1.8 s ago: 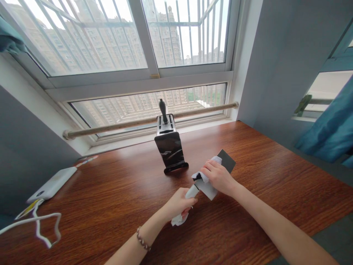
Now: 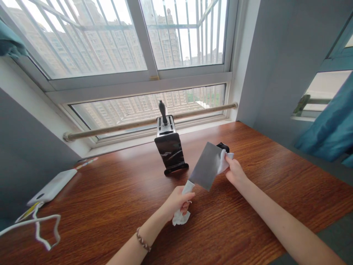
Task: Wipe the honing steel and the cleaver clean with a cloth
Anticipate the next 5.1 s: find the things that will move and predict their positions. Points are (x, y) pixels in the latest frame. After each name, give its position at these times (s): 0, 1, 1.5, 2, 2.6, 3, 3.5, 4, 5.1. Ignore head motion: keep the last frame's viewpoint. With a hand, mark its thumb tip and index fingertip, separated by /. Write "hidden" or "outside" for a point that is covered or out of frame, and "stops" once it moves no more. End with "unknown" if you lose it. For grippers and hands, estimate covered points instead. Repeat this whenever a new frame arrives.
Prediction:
steel cleaver with white tissue-wrapped handle: (201, 174) (198, 170) (195, 170) (199, 167) (203, 164) (202, 166) (198, 169) (199, 173) (203, 180)
white and black cloth: (224, 158) (208, 185) (197, 212) (198, 174) (198, 179) (199, 180) (205, 184) (222, 164) (205, 171)
right hand: (224, 154)/(223, 154) (205, 177)/(205, 176) (194, 201)/(192, 199) (207, 183)/(198, 171) (200, 186)/(192, 179) (201, 185)/(195, 182) (208, 189)/(201, 187) (225, 157)/(223, 157) (204, 183)/(197, 173)

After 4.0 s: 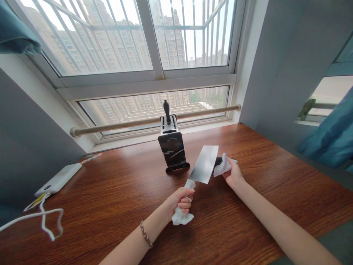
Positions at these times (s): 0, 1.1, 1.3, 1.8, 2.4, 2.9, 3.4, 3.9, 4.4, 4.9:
steel cleaver with white tissue-wrapped handle: (200, 172) (204, 180) (210, 175) (210, 175) (205, 184) (208, 185) (207, 180) stops
white and black cloth: (223, 165) (206, 170) (201, 177) (202, 178) (217, 160) (223, 154) (225, 153) (226, 153) (228, 152) (230, 156)
left hand: (194, 190)/(186, 197) (198, 199)/(193, 199) (198, 199)/(194, 200) (198, 200)/(194, 201) (199, 201)/(194, 201) (199, 204)/(194, 203) (198, 200)/(193, 199) stops
right hand: (226, 158)/(224, 158) (205, 183)/(199, 172) (201, 191)/(192, 180) (204, 191)/(192, 183) (213, 170)/(207, 161) (225, 157)/(222, 153) (226, 155)/(226, 155) (227, 154)/(227, 154) (228, 153)/(229, 157) (229, 153)/(230, 156)

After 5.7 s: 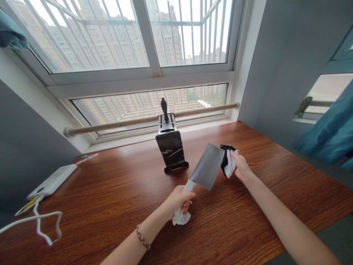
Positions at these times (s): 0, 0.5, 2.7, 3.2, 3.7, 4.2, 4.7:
steel cleaver with white tissue-wrapped handle: (202, 174) (201, 174) hidden (195, 169) (199, 172) (199, 172) (203, 174)
white and black cloth: (229, 160) (225, 166) (204, 203) (214, 186) (223, 166) (216, 172) (222, 167)
right hand: (229, 151)/(228, 153) (222, 156)/(223, 156) (199, 186)/(198, 189) (214, 172)/(214, 174) (224, 158)/(226, 159) (212, 165)/(212, 162) (217, 160)/(220, 159)

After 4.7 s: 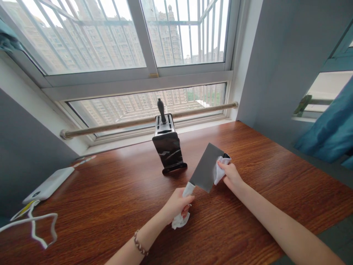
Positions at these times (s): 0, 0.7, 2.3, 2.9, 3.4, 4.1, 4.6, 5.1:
white and black cloth: (221, 168) (229, 161) (211, 184) (206, 190) (208, 189) (219, 156) (199, 178) (208, 165)
left hand: (196, 197)/(189, 198) (195, 199)/(190, 199) (193, 190)/(187, 194) (195, 192)/(190, 194) (193, 191)/(190, 192) (194, 194)/(188, 196) (194, 196)/(190, 197) (194, 199)/(190, 199)
right hand: (215, 161)/(218, 160) (224, 156)/(228, 156) (206, 174)/(207, 172) (201, 181)/(202, 178) (201, 181)/(201, 178) (220, 163)/(217, 154) (202, 188)/(192, 173) (209, 174)/(204, 162)

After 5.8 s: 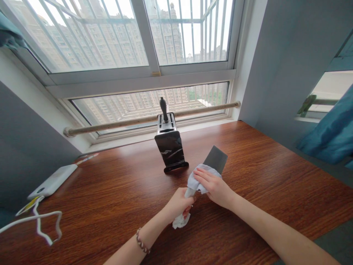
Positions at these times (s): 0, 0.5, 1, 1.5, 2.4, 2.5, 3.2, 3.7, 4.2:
steel cleaver with white tissue-wrapped handle: (207, 172) (208, 175) (206, 184) (209, 186) (199, 171) (198, 171) (199, 171) (196, 169) (197, 165)
white and black cloth: (202, 179) (203, 179) (209, 170) (222, 155) (227, 162) (228, 163) (217, 175) (211, 188) (220, 173)
left hand: (197, 199)/(193, 199) (196, 201)/(193, 202) (198, 201)/(194, 200) (197, 206)/(195, 205) (196, 191)/(189, 194) (196, 192)/(189, 194) (195, 193)/(189, 194) (195, 189)/(189, 192) (174, 182)/(174, 184)
right hand: (207, 185)/(194, 176) (204, 184)/(195, 176) (208, 175)/(200, 171) (228, 158)/(221, 152) (226, 155)/(226, 158) (227, 154)/(227, 157) (213, 163)/(213, 164) (203, 174)/(203, 176) (218, 161)/(215, 165)

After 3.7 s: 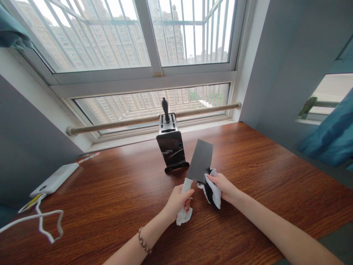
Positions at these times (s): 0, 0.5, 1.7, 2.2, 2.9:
steel cleaver with white tissue-wrapped handle: (197, 169) (198, 165) (173, 172) (162, 183) (87, 85)
white and black cloth: (211, 188) (220, 173) (214, 185) (209, 193) (208, 191)
left hand: (196, 189)/(190, 192) (175, 182)/(175, 184) (150, 171)/(137, 154) (122, 166)/(121, 184) outside/(33, 86)
right hand: (204, 174)/(204, 177) (218, 162)/(215, 165) (207, 176)/(208, 176) (201, 182)/(202, 183) (203, 179)/(202, 182)

